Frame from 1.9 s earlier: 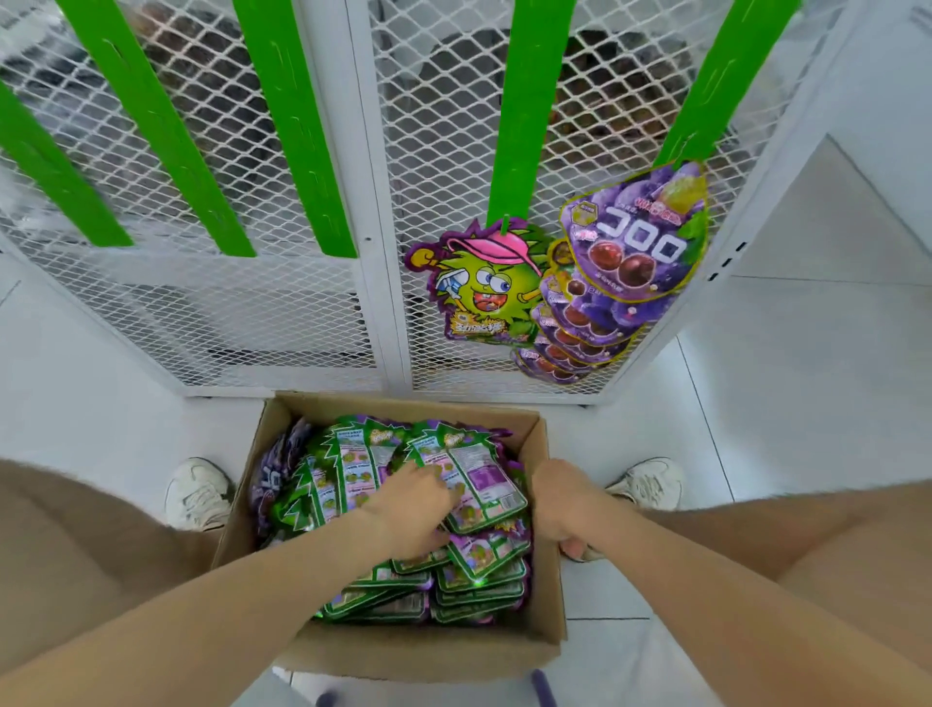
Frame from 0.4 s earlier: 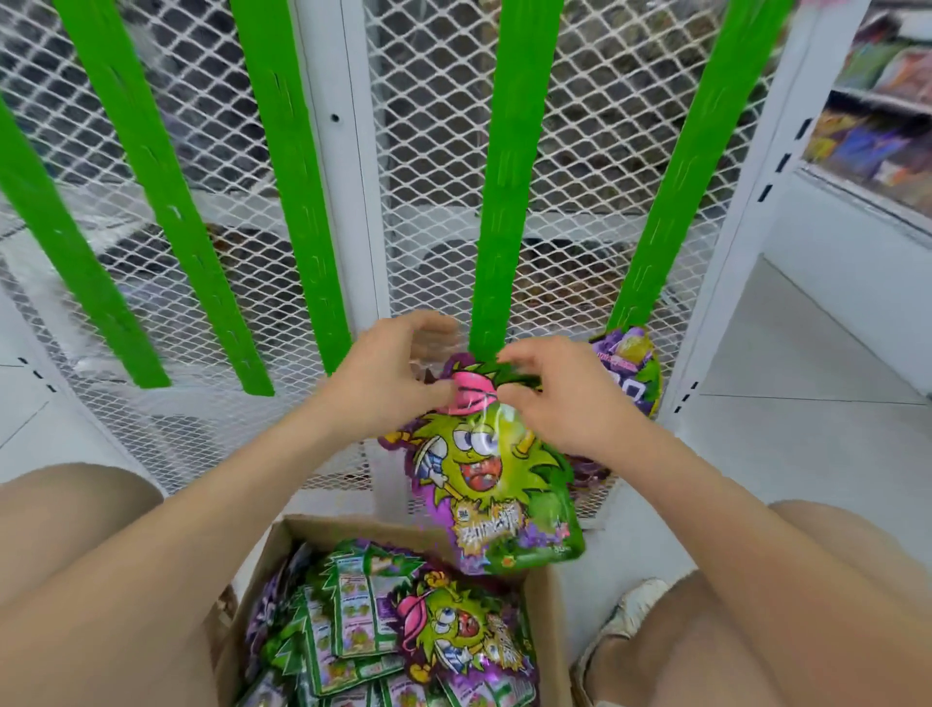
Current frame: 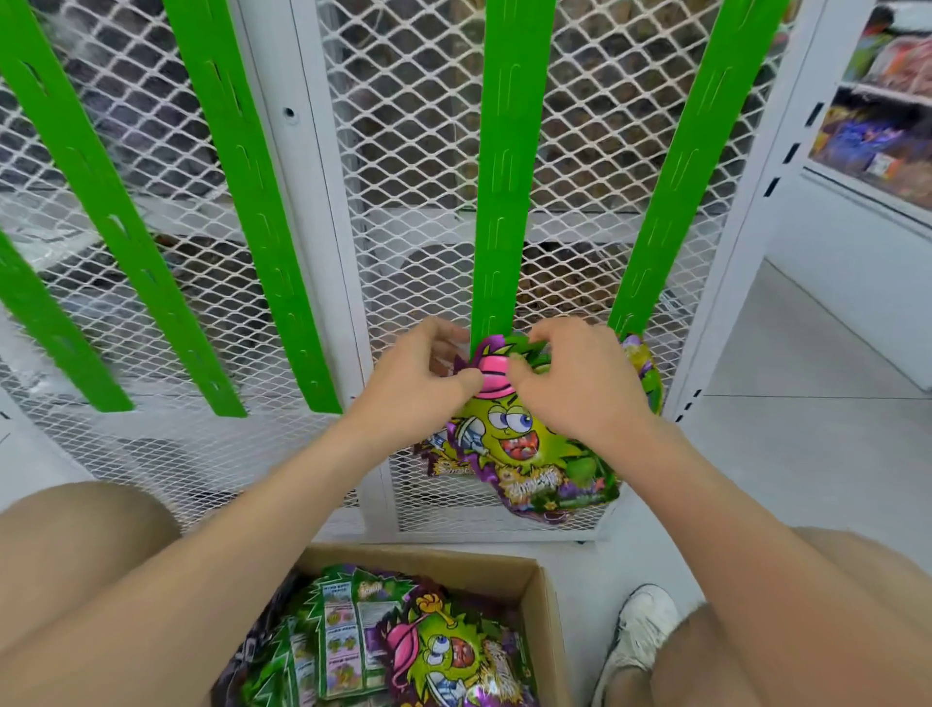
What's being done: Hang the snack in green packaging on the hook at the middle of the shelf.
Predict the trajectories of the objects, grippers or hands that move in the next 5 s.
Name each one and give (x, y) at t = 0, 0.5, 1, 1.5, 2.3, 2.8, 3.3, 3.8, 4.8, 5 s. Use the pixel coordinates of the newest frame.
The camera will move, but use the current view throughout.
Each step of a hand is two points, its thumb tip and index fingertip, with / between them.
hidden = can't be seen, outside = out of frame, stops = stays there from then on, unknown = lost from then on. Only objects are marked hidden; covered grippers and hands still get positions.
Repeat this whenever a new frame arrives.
green cartoon snack packet: (521, 433) (484, 443) (460, 474) (460, 469) (462, 424) stops
green cartoon snack packet: (451, 653) (451, 653) (451, 653) (451, 653) (465, 656) (440, 588) (434, 500) (485, 430) (471, 416) (462, 389)
left hand: (480, 378)/(472, 341) (476, 360)/(471, 400) (464, 373)/(473, 401) (450, 399)/(439, 409) (416, 681)/(415, 680) (426, 530)/(447, 534) (384, 435)/(419, 417) (458, 343)/(465, 303) (452, 363)/(455, 332) (427, 440)/(429, 423)
right hand: (517, 354)/(530, 359) (506, 388)/(512, 395) (485, 370)/(506, 405) (475, 400)/(500, 421) (462, 560)/(473, 557) (502, 526)/(504, 487) (491, 411)/(505, 419) (503, 349)/(495, 342) (503, 358)/(510, 342) (489, 417)/(484, 411)

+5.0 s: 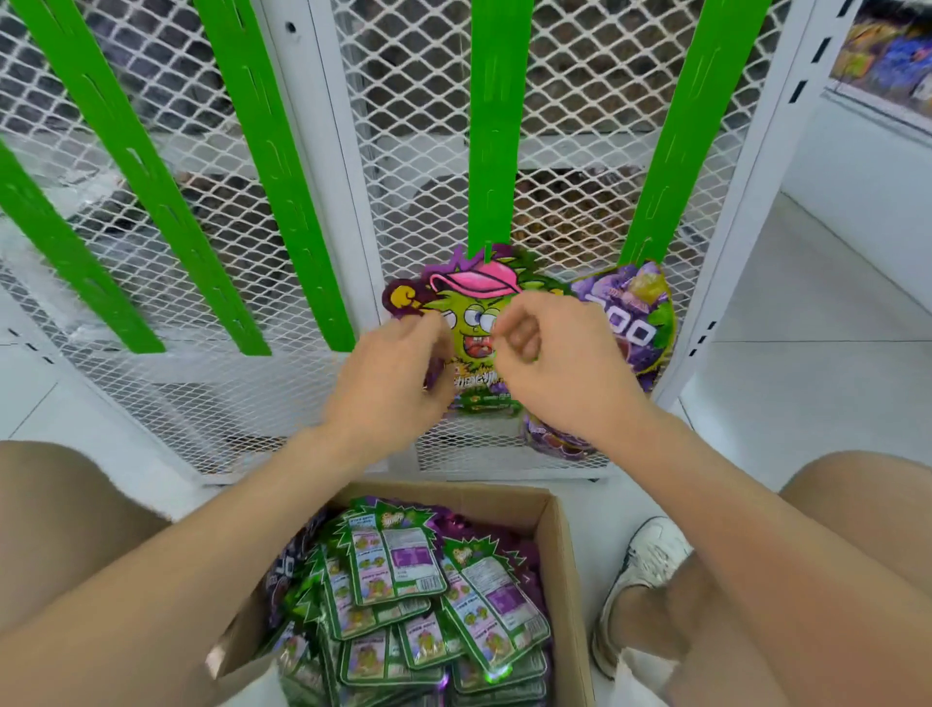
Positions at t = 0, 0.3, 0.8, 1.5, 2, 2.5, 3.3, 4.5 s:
green cartoon snack packet: (390, 554) (394, 558) (437, 522) (446, 363) (488, 358) (512, 241) (479, 310) (479, 310)
green cartoon snack packet: (491, 605) (491, 605) (491, 605) (491, 605) (491, 605) (491, 605) (491, 605) (513, 556)
left hand: (442, 371)/(443, 354) (414, 602)/(394, 553) (433, 490)/(435, 504) (360, 365)/(347, 351) (439, 318)/(441, 266) (481, 223)/(491, 223) (445, 301)/(451, 275) (480, 466)/(476, 475)
right hand: (501, 343)/(496, 338) (468, 524)/(476, 514) (517, 481)/(500, 453) (513, 388)/(508, 369) (502, 299)/(509, 291) (528, 200)/(534, 173) (526, 291)/(521, 275) (523, 472)/(508, 457)

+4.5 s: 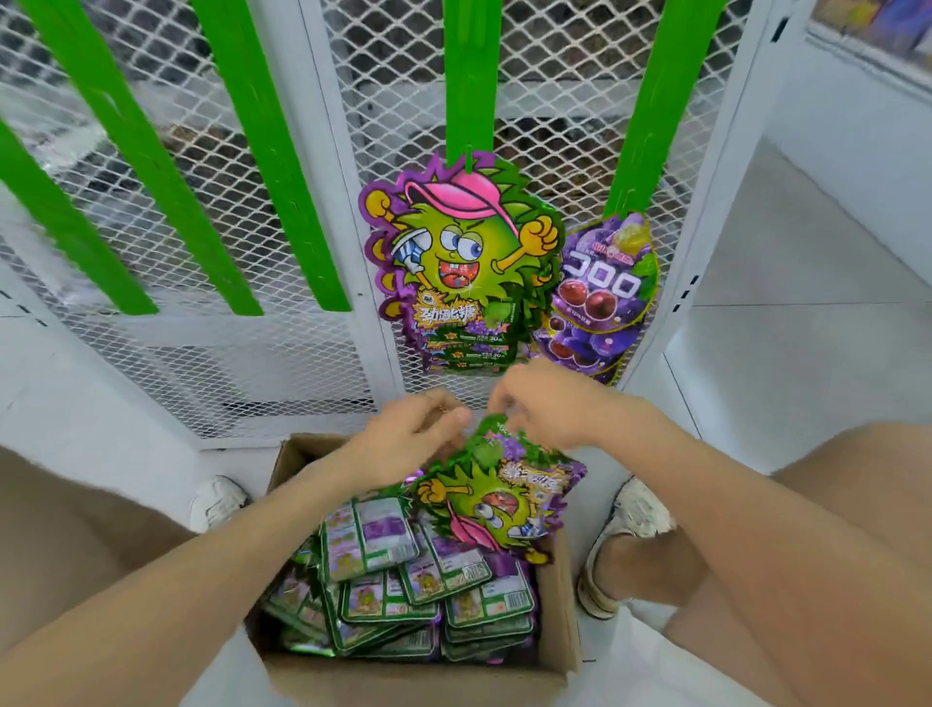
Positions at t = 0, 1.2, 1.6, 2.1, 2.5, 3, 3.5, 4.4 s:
green cartoon snack packet: (498, 491) (488, 184) (492, 169) (492, 196) (471, 206) (462, 302) stops
green cartoon snack packet: (367, 535) (367, 535) (367, 535) (367, 535) (367, 535) (367, 535) (380, 523) (435, 401)
left hand: (469, 413)/(466, 424) (502, 196)/(455, 92) (489, 90)/(488, 94) (469, 98)/(478, 138) (463, 157)/(452, 103) (451, 447)/(441, 447) (412, 531)/(429, 516) (447, 389)/(450, 364)
right hand: (510, 419)/(496, 407) (523, 135)/(524, 160) (512, 66)/(515, 117) (507, 97)/(518, 154) (503, 133)/(518, 168) (484, 394)/(488, 403) (485, 464)/(498, 462) (447, 352)/(434, 324)

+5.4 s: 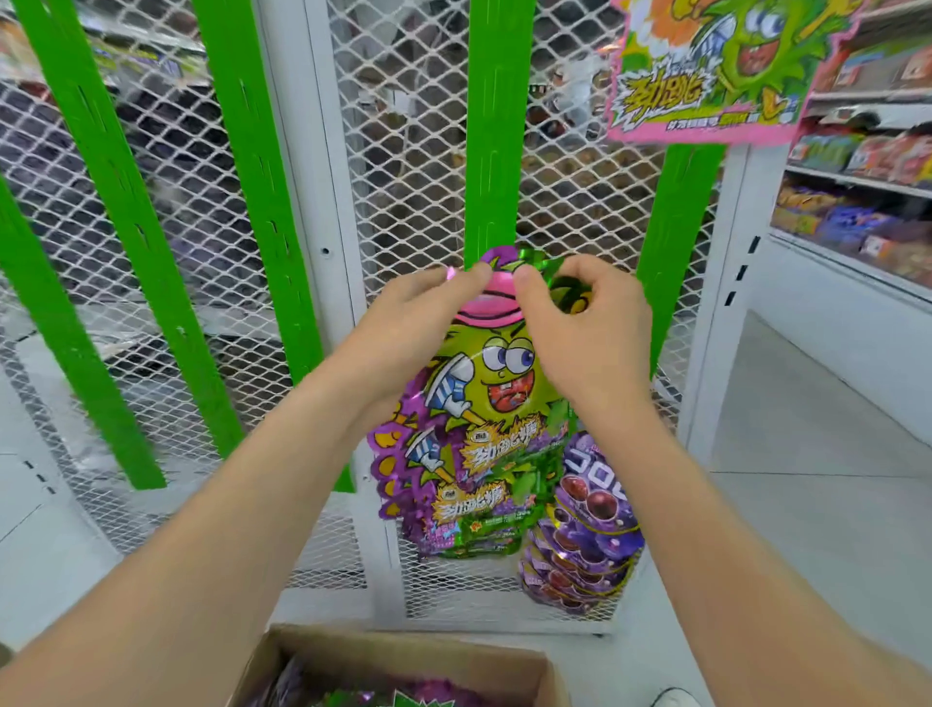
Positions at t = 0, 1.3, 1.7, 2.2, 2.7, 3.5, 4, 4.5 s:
green cartoon snack packet: (492, 372) (487, 394) (475, 370) (475, 360) stops
green cartoon snack packet: outside outside outside outside outside (421, 644) outside (460, 539)
left hand: (507, 271)/(499, 285) (487, 278)/(491, 315) (442, 356)/(431, 288) outside outside (333, 597)/(348, 586) (465, 659)/(467, 610) (456, 463)/(457, 464)
right hand: (524, 267)/(550, 314) (506, 284)/(530, 317) (529, 366)/(548, 324) (454, 700)/(453, 690) (465, 683)/(476, 674) (466, 646)/(492, 626) (446, 641)/(449, 627) (481, 452)/(467, 431)

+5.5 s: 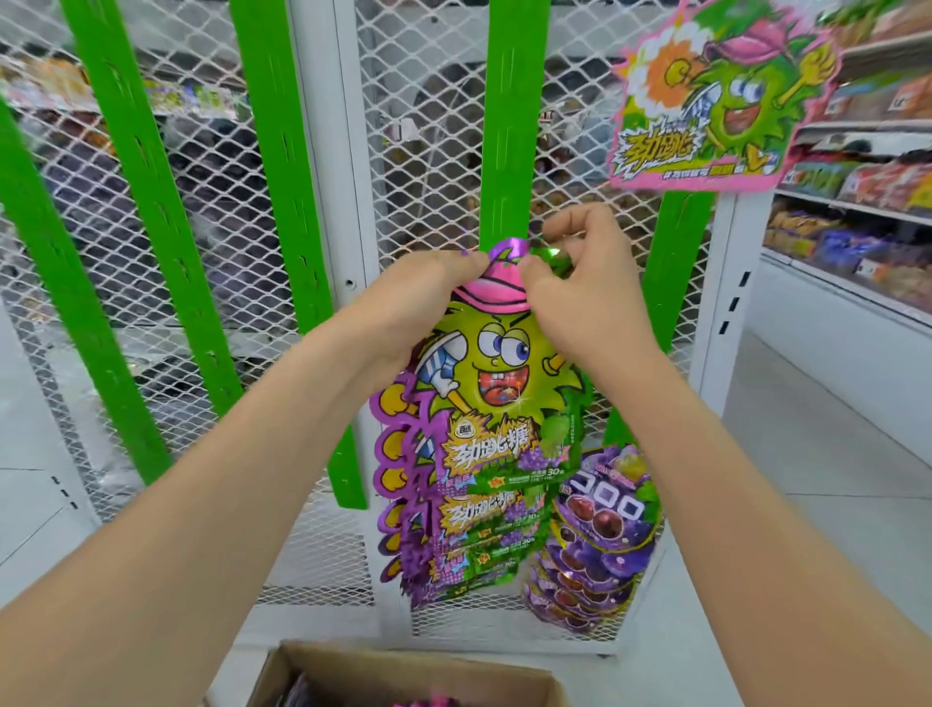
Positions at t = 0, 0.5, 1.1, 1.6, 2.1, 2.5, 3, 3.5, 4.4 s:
green cartoon snack packet: (502, 372) (477, 381) (485, 345) stops
green cartoon snack packet: outside outside outside outside (414, 654) (453, 679) (456, 513) (529, 304) (490, 335)
left hand: (491, 261)/(503, 288) (474, 284)/(469, 284) outside outside (345, 566)/(347, 559) (407, 627)/(415, 566) (441, 432)/(444, 432) (505, 218)/(498, 197) (445, 363)/(450, 329)
right hand: (525, 256)/(544, 230) (510, 306)/(532, 275) (473, 666)/(477, 657) (469, 689)/(481, 676) (488, 650)/(513, 631) (460, 608)/(435, 598) (503, 420)/(491, 404) (556, 173)/(553, 147) (519, 364)/(505, 342)

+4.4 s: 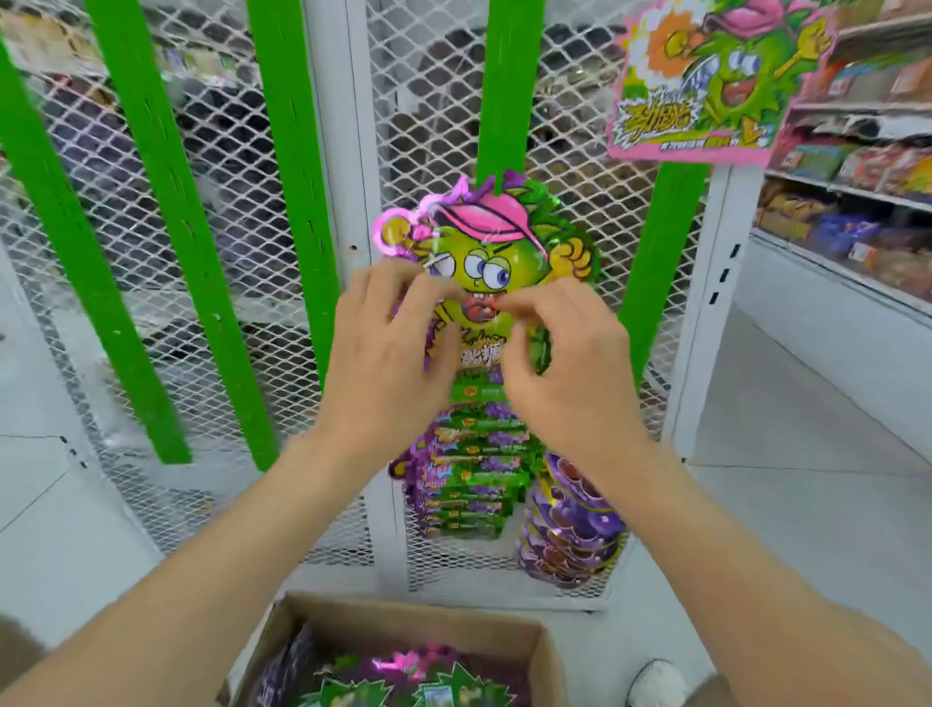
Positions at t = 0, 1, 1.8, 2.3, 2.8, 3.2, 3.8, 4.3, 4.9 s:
green cartoon snack packet: hidden outside (426, 579) (446, 432) (507, 232) (515, 232) (495, 266) stops
left hand: (447, 325)/(453, 292) (395, 705)/(396, 706) (370, 589)/(337, 521) (439, 378)/(399, 333) (524, 137)/(494, 111) (529, 83)/(518, 116) (444, 242)/(434, 185) outside/(347, 693) (359, 692)/(348, 679)
right hand: (518, 326)/(505, 305) (471, 643)/(484, 637) (452, 563)/(484, 576) (477, 332)/(467, 342) (564, 89)/(549, 56) (552, 69)/(546, 48) (506, 269)/(491, 244) (436, 675)/(445, 672) (416, 671)/(430, 662)

